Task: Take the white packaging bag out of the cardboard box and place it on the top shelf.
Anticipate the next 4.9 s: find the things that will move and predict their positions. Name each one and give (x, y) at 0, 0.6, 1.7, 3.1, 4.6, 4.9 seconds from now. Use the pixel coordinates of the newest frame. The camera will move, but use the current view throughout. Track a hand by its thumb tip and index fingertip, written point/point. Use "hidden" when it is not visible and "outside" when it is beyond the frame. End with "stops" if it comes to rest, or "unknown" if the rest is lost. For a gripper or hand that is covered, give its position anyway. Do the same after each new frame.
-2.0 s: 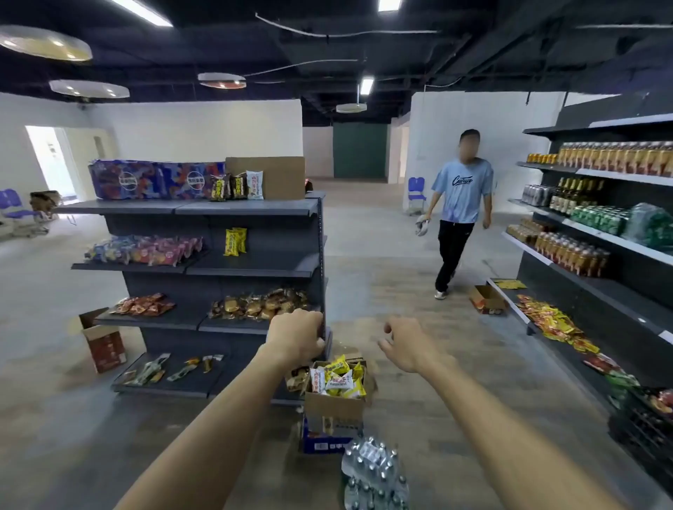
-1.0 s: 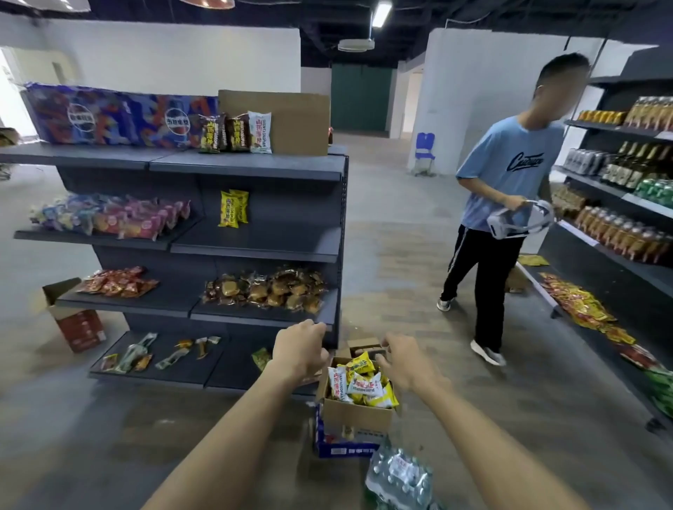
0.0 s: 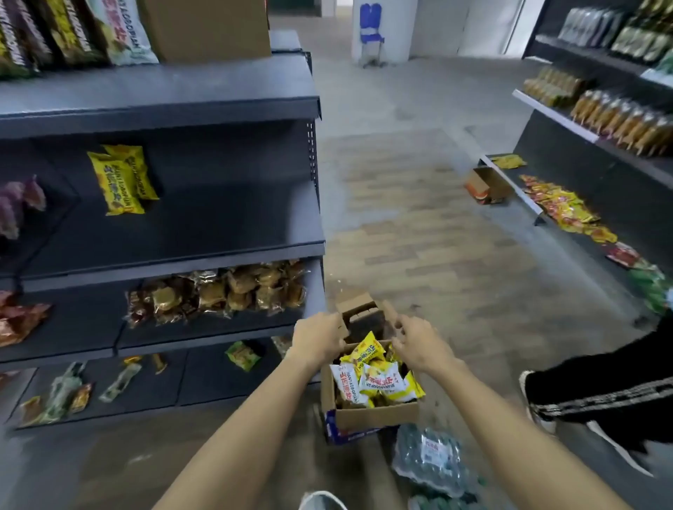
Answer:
white snack bag: (347, 384) (347, 384) (348, 380) (356, 339) (118, 35) outside
white snack bag: (382, 380) (382, 380) (378, 373) (386, 349) (265, 44) outside
left hand: (342, 330)/(339, 324) (357, 349)/(355, 341) (359, 393)/(342, 372) (360, 350)/(359, 327) (161, 48)/outside (9, 12)/outside
right hand: (393, 339)/(395, 333) (401, 361)/(408, 359) (371, 368)/(384, 359) (388, 348)/(391, 335) (281, 40)/outside outside

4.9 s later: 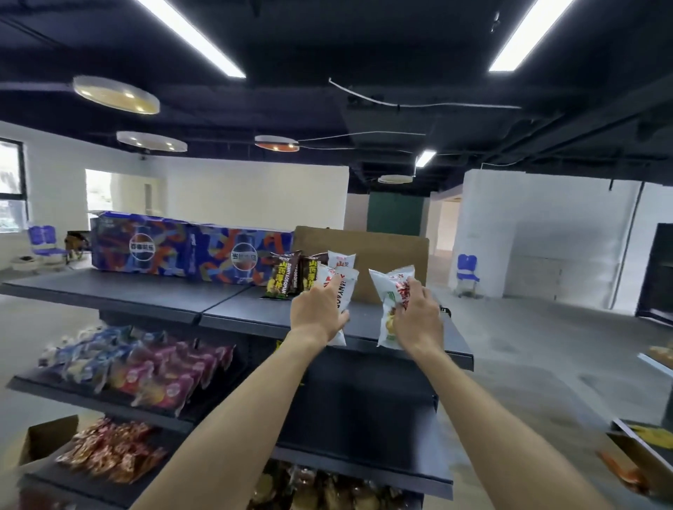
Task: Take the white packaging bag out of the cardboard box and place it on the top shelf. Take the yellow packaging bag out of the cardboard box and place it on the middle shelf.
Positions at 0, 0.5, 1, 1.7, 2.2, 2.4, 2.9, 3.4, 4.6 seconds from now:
white snack bag: (334, 301) (332, 294) (335, 288) (340, 298) (347, 299) (346, 298) (354, 290) stops
white snack bag: (394, 305) (360, 280) (371, 278) (370, 278) (367, 279) (367, 278) (367, 282) (367, 282) hidden
left hand: (349, 307)/(337, 274) (329, 289)/(320, 267) (346, 274)/(338, 255) (350, 282)/(338, 264) (353, 285)/(340, 268) (350, 288)/(340, 267) (342, 287)/(345, 270) (422, 329)/(432, 313) outside/(527, 497)
right hand: (401, 302)/(410, 281) (366, 280)/(370, 264) (376, 278)/(380, 267) (374, 279)/(376, 272) (355, 289)/(373, 270) (358, 287)/(374, 270) (359, 303)/(367, 288) (446, 341)/(457, 323) outside

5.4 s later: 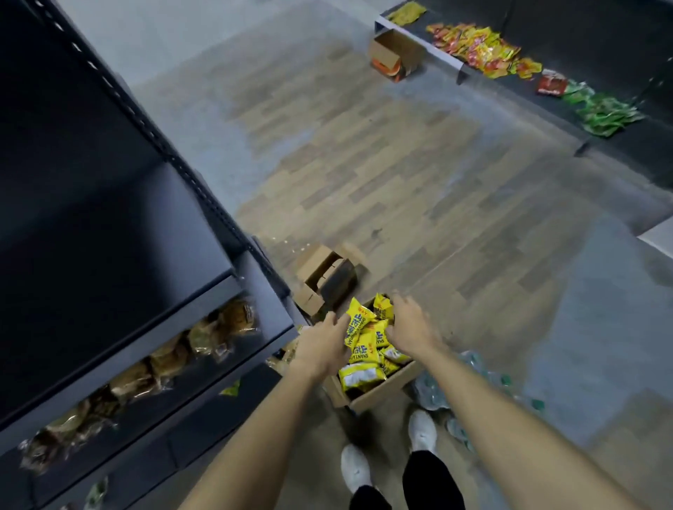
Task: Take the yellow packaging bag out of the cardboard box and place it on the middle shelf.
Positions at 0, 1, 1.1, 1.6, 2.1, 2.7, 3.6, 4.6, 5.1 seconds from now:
yellow snack bag: (356, 321) (351, 322) (352, 319) (351, 321) (346, 332) (335, 269) outside outside outside
yellow snack bag: (366, 345) (375, 335) (374, 334) (374, 336) (375, 347) (384, 276) (146, 308) outside outside
left hand: (353, 345)/(349, 318) (356, 336)/(359, 314) (356, 334)/(359, 311) (349, 336)/(355, 318) (347, 360)/(348, 333) (344, 319)/(343, 276) outside unknown
right hand: (393, 326)/(392, 306) (359, 348)/(367, 335) (358, 346)/(370, 334) (368, 348)/(373, 338) (377, 331)/(375, 320) (381, 261)/(373, 240) (32, 260)/outside unknown

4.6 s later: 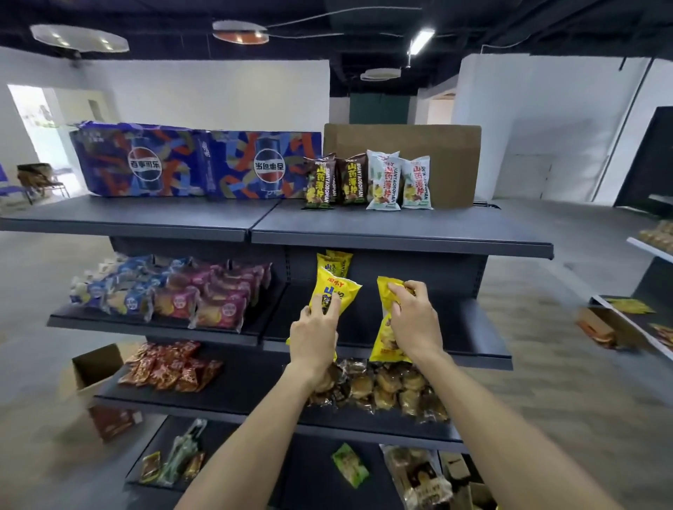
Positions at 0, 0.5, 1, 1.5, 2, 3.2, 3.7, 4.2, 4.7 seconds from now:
yellow snack bag: (328, 305) (321, 292) (319, 289) (329, 278) (330, 284) (327, 290) (327, 290) (327, 290) hidden
yellow snack bag: (392, 321) (376, 305) (361, 295) (357, 276) (360, 276) (363, 283) (363, 283) (363, 283) hidden
left hand: (328, 330)/(331, 296) (318, 320)/(322, 293) (315, 314)/(321, 291) (326, 299)/(328, 281) (341, 295)/(329, 274) (398, 322)/(402, 299) (547, 419)/(549, 403) (567, 447)/(563, 428) (548, 473)/(553, 461)
right hand: (399, 300)/(392, 285) (380, 290)/(374, 279) (364, 282)/(358, 271) (363, 269)/(358, 257) (348, 280)/(357, 264) (436, 329)/(440, 314) (646, 456)/(648, 434) (638, 483)/(637, 464) (603, 503)/(604, 491)

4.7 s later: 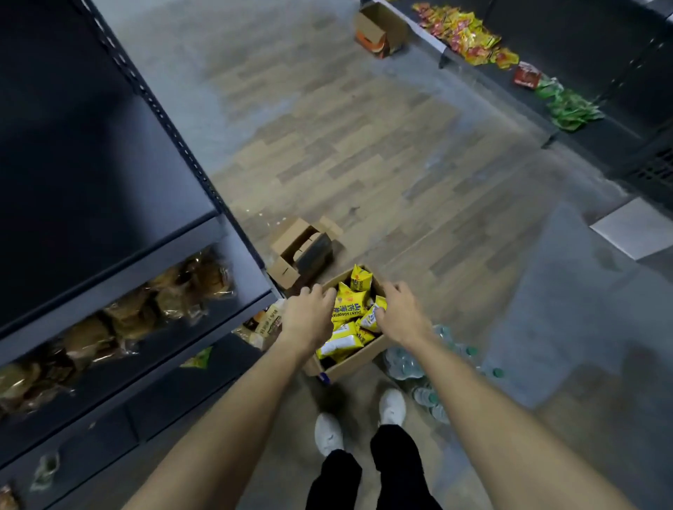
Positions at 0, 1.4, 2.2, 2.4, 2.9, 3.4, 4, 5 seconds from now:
yellow snack bag: hidden (344, 333) (333, 323) (327, 321) (328, 317) (321, 320) (319, 314) (220, 326)
yellow snack bag: (361, 279) (361, 279) (360, 280) (359, 278) (345, 301) (346, 304) (350, 297) (416, 273)
left hand: (327, 314)/(330, 293) (332, 332)/(343, 306) (345, 332)/(331, 308) (337, 324)/(322, 301) (337, 323)/(323, 300) (329, 321)/(315, 305) (327, 319)/(312, 300) (255, 374)/(183, 275)
right hand: (380, 310)/(381, 289) (359, 325)/(360, 304) (355, 281)/(360, 275) (358, 281)/(357, 269) (348, 303)/(343, 284) (332, 313)/(341, 287) (343, 307)/(351, 281) (381, 297)/(416, 186)

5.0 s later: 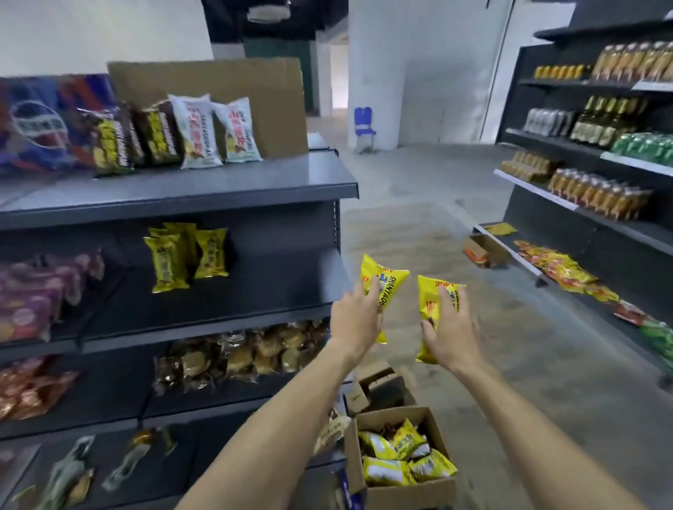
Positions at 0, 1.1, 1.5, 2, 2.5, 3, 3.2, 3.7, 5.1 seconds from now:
yellow snack bag: (380, 294) (127, 284) (156, 278) (168, 268) (165, 268) (163, 271) (163, 271) (163, 271) hidden
yellow snack bag: (437, 315) (200, 277) (218, 266) (219, 251) stops
left hand: (379, 318)/(373, 284) (133, 295)/(124, 267) (162, 293)/(150, 270) (180, 280)/(163, 259) (176, 284)/(163, 261) (159, 312)/(169, 291) (141, 296)/(151, 276) (83, 339)/(90, 321) (421, 431)/(418, 418)
right hand: (423, 322)/(443, 289) (182, 281)/(192, 251) (203, 271)/(206, 244) (200, 258)/(205, 238) (197, 270)/(200, 241) (210, 283)/(213, 262) (206, 273)/(211, 252) (185, 311)/(198, 294) (461, 426)/(457, 400)

